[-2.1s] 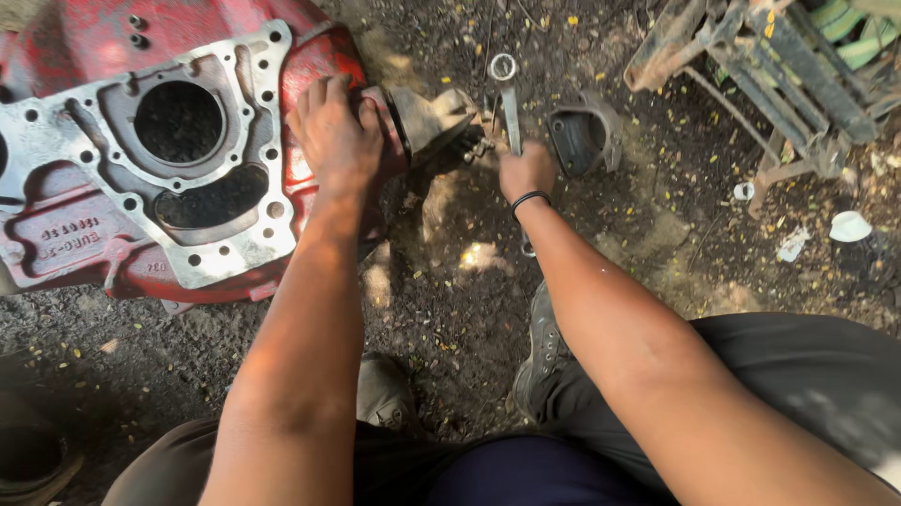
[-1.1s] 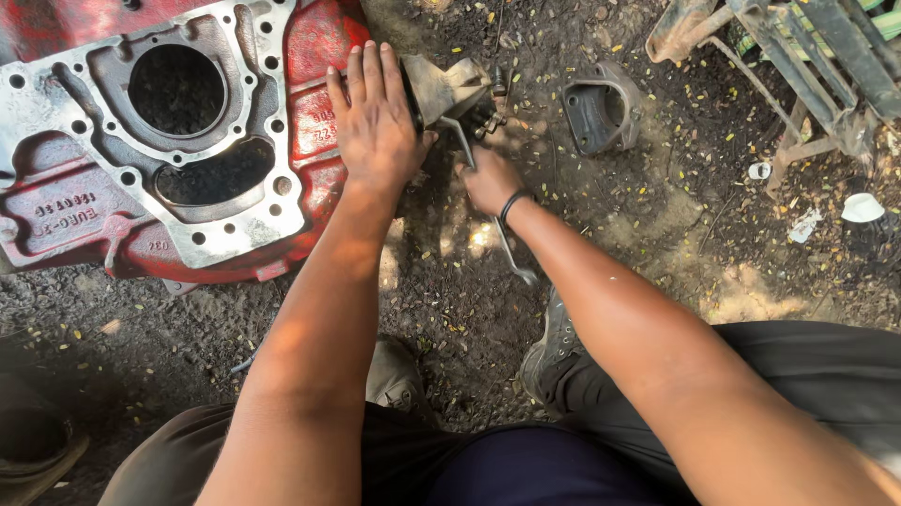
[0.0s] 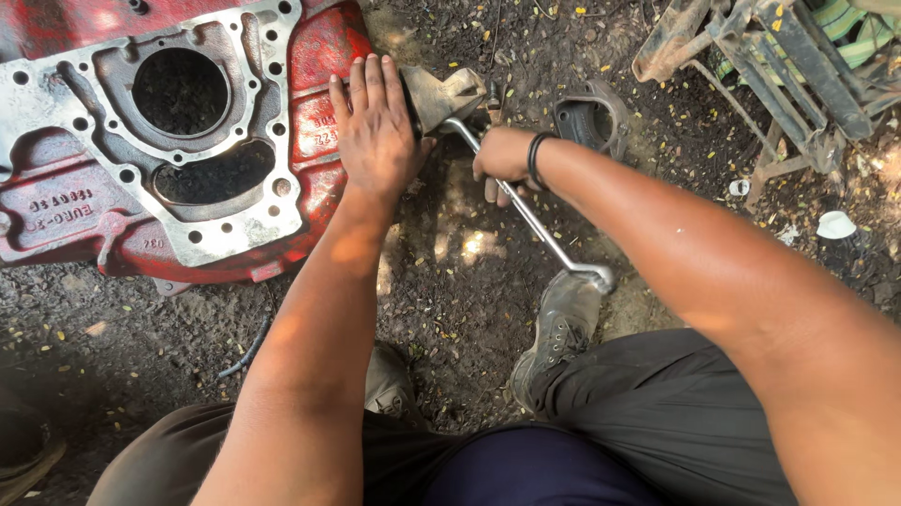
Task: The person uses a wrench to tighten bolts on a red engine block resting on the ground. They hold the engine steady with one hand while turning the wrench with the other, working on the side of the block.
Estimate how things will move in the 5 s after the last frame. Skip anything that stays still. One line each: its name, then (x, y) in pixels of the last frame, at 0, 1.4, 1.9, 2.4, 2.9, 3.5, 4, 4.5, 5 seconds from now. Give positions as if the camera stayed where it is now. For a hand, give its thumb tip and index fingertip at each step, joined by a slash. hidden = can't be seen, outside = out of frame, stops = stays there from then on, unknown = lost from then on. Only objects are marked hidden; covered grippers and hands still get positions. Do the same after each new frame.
silver offset ring wrench: (522, 207) (518, 212) (512, 215) (502, 222) (483, 205) (505, 213) (488, 217) (491, 213) (487, 221)
right hand: (479, 171)/(483, 185) (467, 172)/(469, 184) (465, 168)/(469, 170) (472, 184)/(473, 186) (468, 176)/(472, 170) (469, 177)/(473, 186) (467, 181)/(470, 183) stops

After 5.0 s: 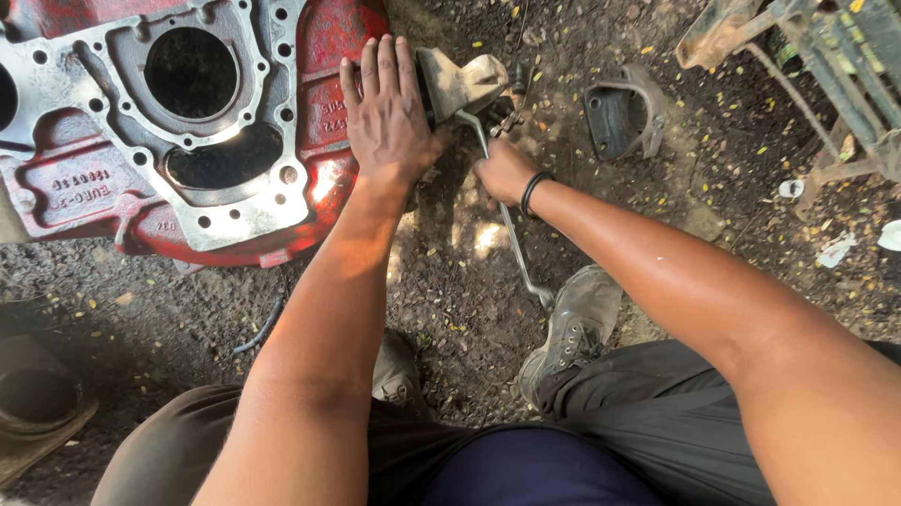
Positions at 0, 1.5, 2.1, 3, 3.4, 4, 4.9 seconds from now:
right hand: (484, 165)/(487, 168) (470, 159)/(473, 166) (477, 163)/(468, 166) (479, 149)/(483, 158) stops

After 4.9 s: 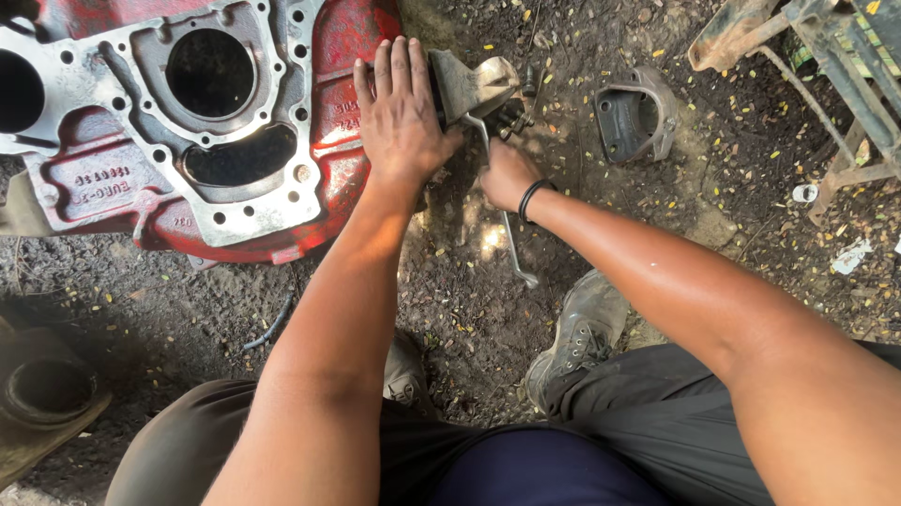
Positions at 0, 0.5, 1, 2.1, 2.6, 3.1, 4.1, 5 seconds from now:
silver offset ring wrench: (503, 204) (530, 212) (510, 219) (528, 219) (503, 204) (513, 213) (532, 217) (510, 211)
right hand: (488, 172)/(493, 167) (502, 154)/(502, 164) (488, 177)/(496, 177) (490, 159)/(490, 168) (477, 163)/(484, 165) (482, 165)/(494, 163) (498, 156)/(501, 165) (484, 168)/(490, 168)

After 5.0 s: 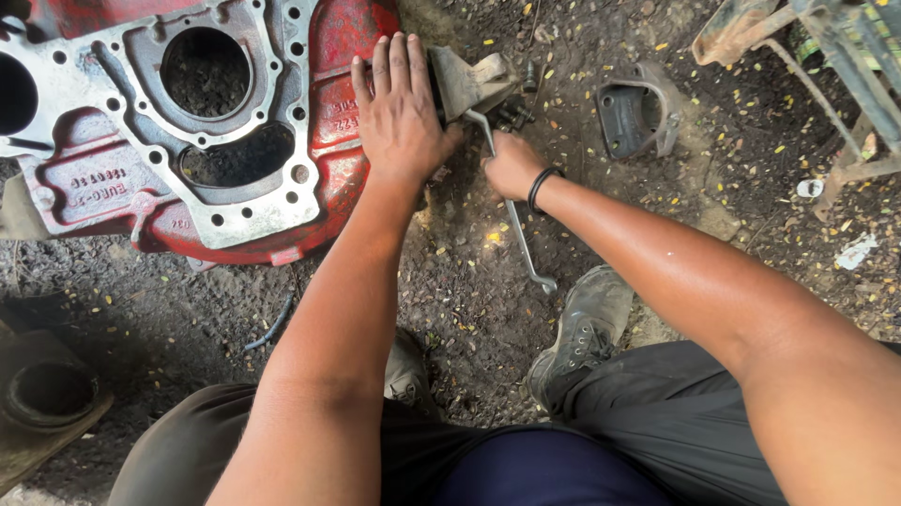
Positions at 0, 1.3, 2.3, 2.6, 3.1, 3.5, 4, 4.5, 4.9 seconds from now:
silver offset ring wrench: (510, 204) (515, 209) (513, 214) (536, 211) (551, 203) (552, 210) (562, 207) (528, 212) (510, 199)
left hand: (455, 130)/(406, 34) (457, 132)/(408, 35) (460, 131)/(409, 33) (454, 129)/(409, 33) (458, 134)/(410, 35) (459, 133)/(411, 34) (461, 130)/(425, 41) (510, 139)/(507, 146) (487, 129)/(496, 127)
right hand: (483, 161)/(489, 161) (490, 159)/(491, 163) (492, 162)/(495, 164) (489, 164)/(492, 170) (495, 158)/(498, 173) (498, 166)/(505, 168) (513, 164)/(517, 168) (510, 172)/(504, 177) (500, 180)/(503, 153)

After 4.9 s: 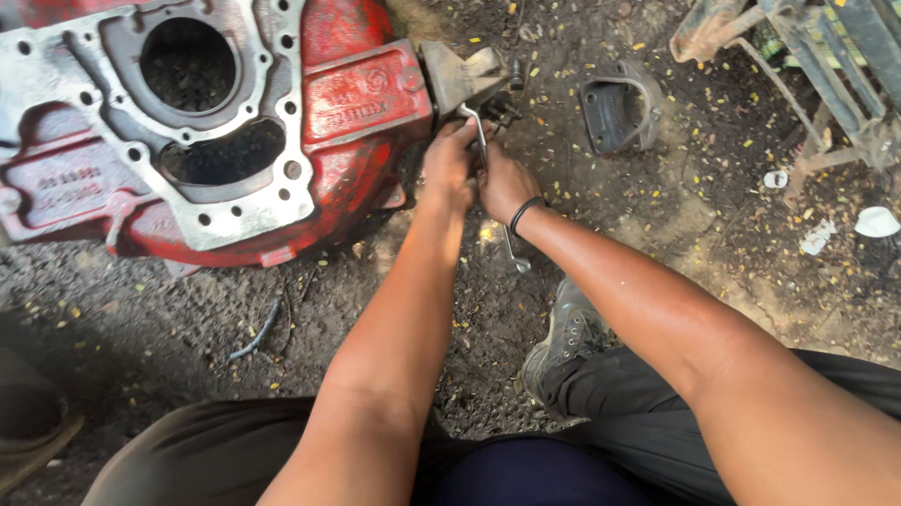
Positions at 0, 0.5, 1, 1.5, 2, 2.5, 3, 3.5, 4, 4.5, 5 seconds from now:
silver offset ring wrench: (496, 190) (522, 202) (528, 208) (503, 183) (497, 202) (505, 204) (547, 190) (536, 203) (525, 209) (501, 190) (526, 199)
left hand: (472, 120)/(479, 119) (469, 116)/(480, 110) (481, 114)/(495, 114) (479, 112)/(488, 110) (485, 112)/(486, 118) (478, 105)/(480, 112) (474, 98)/(486, 107) (486, 102)/(490, 116) (514, 114)/(518, 129) (492, 108)/(496, 113) (485, 110)/(492, 119)
right hand: (485, 170)/(487, 144) (503, 195)/(513, 206) (506, 183)/(503, 187) (495, 186)/(500, 171) (485, 192)/(486, 182) (496, 202)/(502, 203) (509, 175)/(508, 187) (504, 191)/(510, 200) (511, 196)/(514, 200) (499, 195)/(500, 184) (507, 198)/(516, 205)

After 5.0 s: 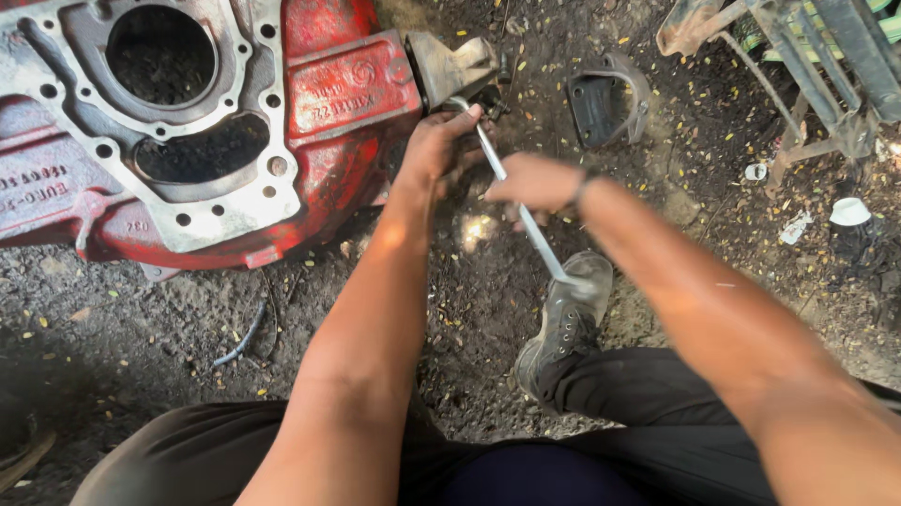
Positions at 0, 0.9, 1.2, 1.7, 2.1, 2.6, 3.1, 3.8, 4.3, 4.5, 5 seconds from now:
silver offset ring wrench: (514, 197) (470, 199) (472, 210) (486, 184) (486, 184) (523, 191) (504, 209) (483, 187) (486, 194) (488, 192) (522, 190)
left hand: (472, 107)/(479, 117) (512, 131)/(512, 136) (481, 119)/(489, 139) (480, 110)/(481, 115) (474, 104)/(476, 115) (487, 114)/(493, 121) (500, 136)/(497, 146) (482, 119)/(478, 123) (477, 115)/(476, 118) (479, 114)/(478, 116) (496, 109)/(493, 132)
right hand: (494, 196)/(504, 203) (469, 202)/(471, 209) (468, 216)/(465, 218) (478, 189)/(486, 172) (478, 184)/(477, 176) (500, 177)/(504, 190) (492, 200)/(489, 205) (478, 182)/(474, 189) (480, 188)/(473, 187) (468, 193)/(483, 184) (495, 165)/(492, 176)

